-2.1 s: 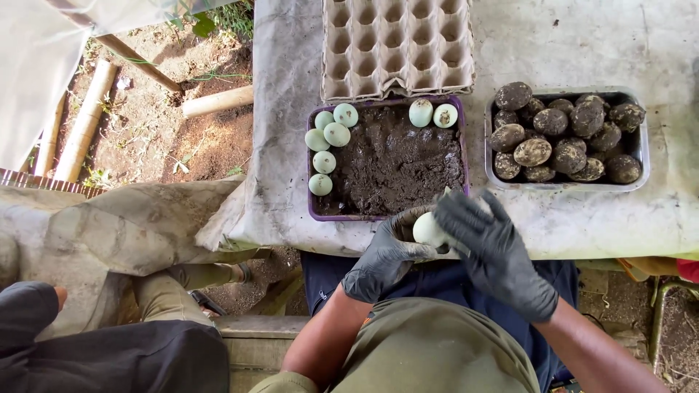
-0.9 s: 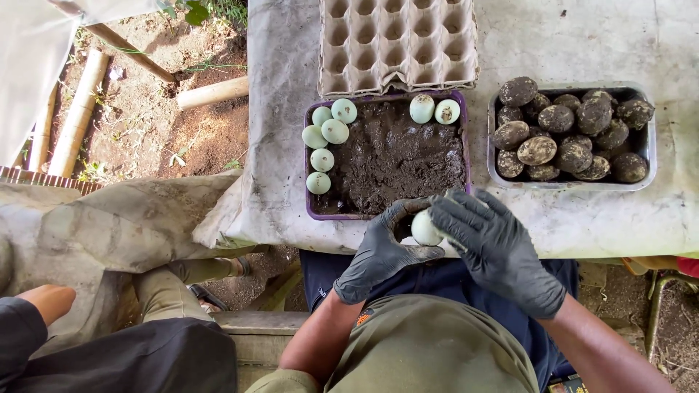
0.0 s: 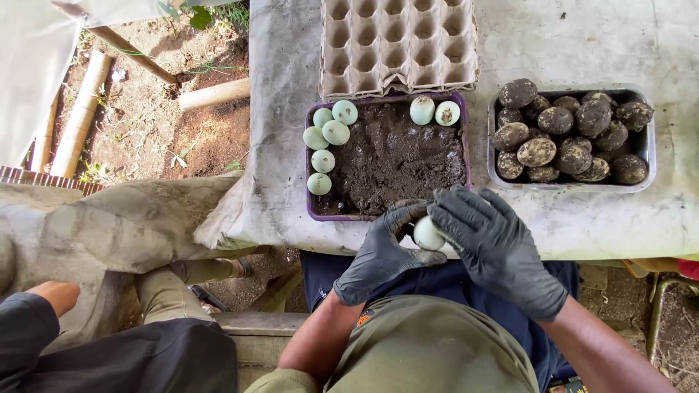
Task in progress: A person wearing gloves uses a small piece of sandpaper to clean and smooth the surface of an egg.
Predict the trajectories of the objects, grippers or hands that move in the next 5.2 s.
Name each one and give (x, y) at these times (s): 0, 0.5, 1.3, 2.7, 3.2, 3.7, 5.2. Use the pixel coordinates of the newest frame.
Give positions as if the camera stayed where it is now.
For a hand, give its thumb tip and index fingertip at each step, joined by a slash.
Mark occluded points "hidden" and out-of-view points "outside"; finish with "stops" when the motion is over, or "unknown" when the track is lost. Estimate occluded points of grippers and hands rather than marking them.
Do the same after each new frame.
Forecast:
small piece of sandpaper: (443, 201) (443, 199) (476, 211) (448, 205) (445, 207) (451, 205) (440, 217)
right hand: (439, 241)/(424, 218) (442, 252)/(425, 226) (457, 240)/(434, 219) (457, 243)/(422, 229) (465, 248)/(425, 234) (456, 246)/(422, 231) (456, 247)/(434, 229)

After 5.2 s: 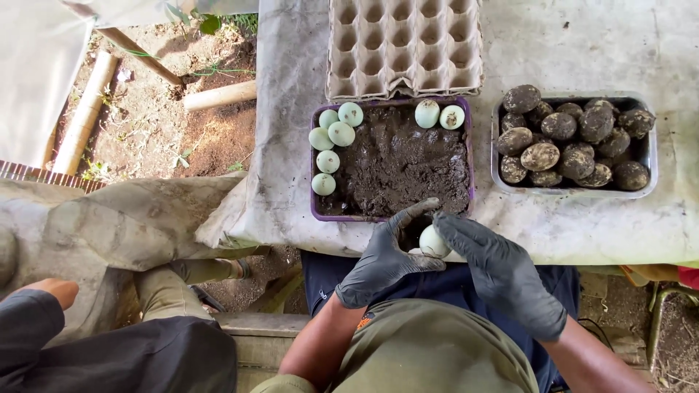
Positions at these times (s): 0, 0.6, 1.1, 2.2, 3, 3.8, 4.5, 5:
pale green egg: (435, 241) (432, 222) (434, 223) (432, 221) (429, 217) (429, 223) stops
small piece of sandpaper: (443, 216) (449, 200) (464, 191) (488, 182) (452, 183) (459, 185) (467, 188) (466, 187)
left hand: (442, 263)/(433, 196) (454, 247)/(441, 191) (442, 245)/(420, 179) (441, 237)/(423, 176) (433, 236)/(428, 194) (418, 230)/(433, 206) (430, 242)/(432, 197) (431, 248)/(431, 205)
right hand: (459, 247)/(437, 228) (452, 238)/(434, 219) (461, 220)/(435, 206) (475, 211)/(444, 192) (472, 209)/(445, 187) (464, 220)/(435, 201) (468, 233)/(436, 208) (472, 239)/(436, 212)

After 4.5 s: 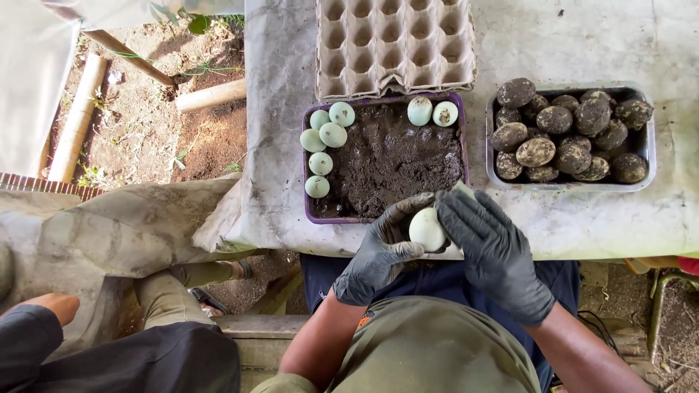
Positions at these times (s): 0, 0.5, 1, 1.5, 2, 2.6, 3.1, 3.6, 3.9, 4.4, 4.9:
small piece of sandpaper: (461, 191) (460, 190) (469, 196) (466, 190) (456, 194) (471, 196) (463, 227) (438, 205) (454, 228) (453, 224) (442, 203)
left hand: (425, 246)/(427, 200) (426, 252)/(427, 207) (429, 242)/(437, 209) (438, 256)/(426, 206) (423, 244)/(425, 203) (437, 259)/(426, 195) (434, 263)/(427, 208) (411, 230)/(424, 199) (438, 264)/(429, 211) (441, 255)/(432, 208) (444, 248)/(430, 209)
right hand: (463, 236)/(431, 212) (468, 243)/(430, 216) (469, 242)/(430, 218) (465, 242)/(433, 222) (462, 242)/(424, 225) (473, 205)/(466, 190) (449, 229)/(444, 216) (453, 233)/(431, 217) (455, 236)/(446, 216) (460, 231)/(448, 210) (466, 241)/(435, 217)

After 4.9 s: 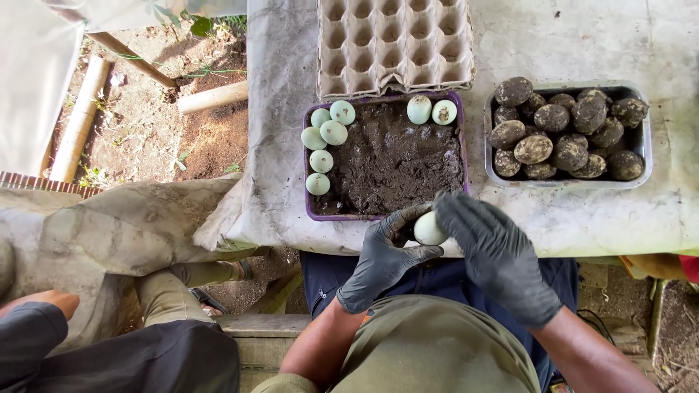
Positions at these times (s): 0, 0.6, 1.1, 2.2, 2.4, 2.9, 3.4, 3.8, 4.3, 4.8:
small piece of sandpaper: (441, 199) (431, 207) (426, 203) (478, 204) (474, 214) (470, 218) (472, 218) (442, 187) (482, 204) (478, 207)
right hand: (465, 237)/(435, 212) (459, 246)/(429, 223) (458, 241)/(425, 218) (459, 245)/(424, 215) (461, 250)/(424, 219) (457, 253)/(422, 224) (464, 257)/(423, 224) (464, 254)/(425, 229) (462, 258)/(423, 227) (463, 245)/(425, 218)

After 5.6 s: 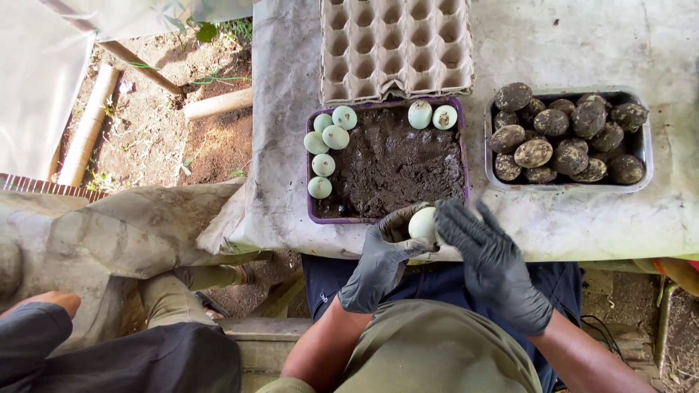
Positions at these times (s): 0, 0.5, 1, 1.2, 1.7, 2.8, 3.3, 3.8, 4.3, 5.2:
pale green egg: (425, 225) (432, 228) (433, 230) (427, 227) hidden (434, 235) (441, 230) (440, 231) (435, 226) (426, 217)
left hand: (435, 240)/(425, 209) (443, 249)/(430, 210) (444, 248)/(431, 214) (433, 242)/(430, 214) (449, 246)/(432, 207) (443, 261)/(427, 215) (443, 239)/(436, 196) (442, 246)/(437, 209) (447, 243)/(432, 208) (440, 226)/(420, 200)
right hand: (465, 244)/(432, 214) (463, 241)/(430, 214) (465, 240)/(430, 212) (459, 253)/(427, 226) (456, 252)/(426, 224) (458, 239)/(435, 220) (450, 225)/(447, 208) (464, 239)/(452, 214) (448, 225)/(442, 209) (463, 244)/(428, 211)

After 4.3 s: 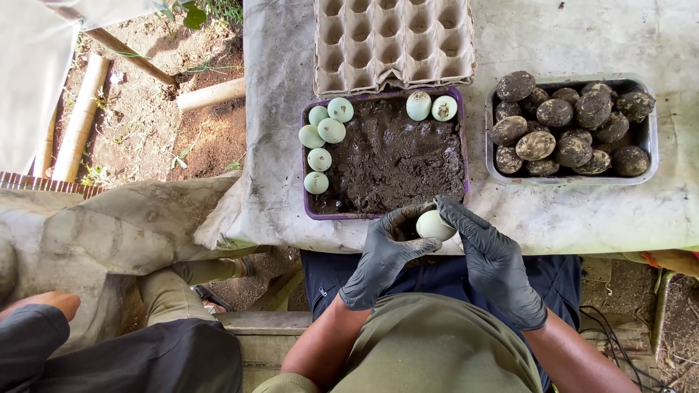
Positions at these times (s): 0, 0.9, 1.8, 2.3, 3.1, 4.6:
small piece of sandpaper: (446, 216) (439, 197) (465, 198) (438, 208) (435, 211) (459, 211)
left hand: (447, 243)/(431, 207) (440, 226)/(419, 200) (441, 232)/(413, 196) (439, 229)/(422, 205) (437, 229)/(435, 212) (438, 239)/(421, 206)
right hand: (448, 226)/(442, 210) (464, 244)/(427, 211) (482, 228)/(455, 192) (462, 247)/(427, 218) (468, 243)/(431, 209) (453, 249)/(417, 228)

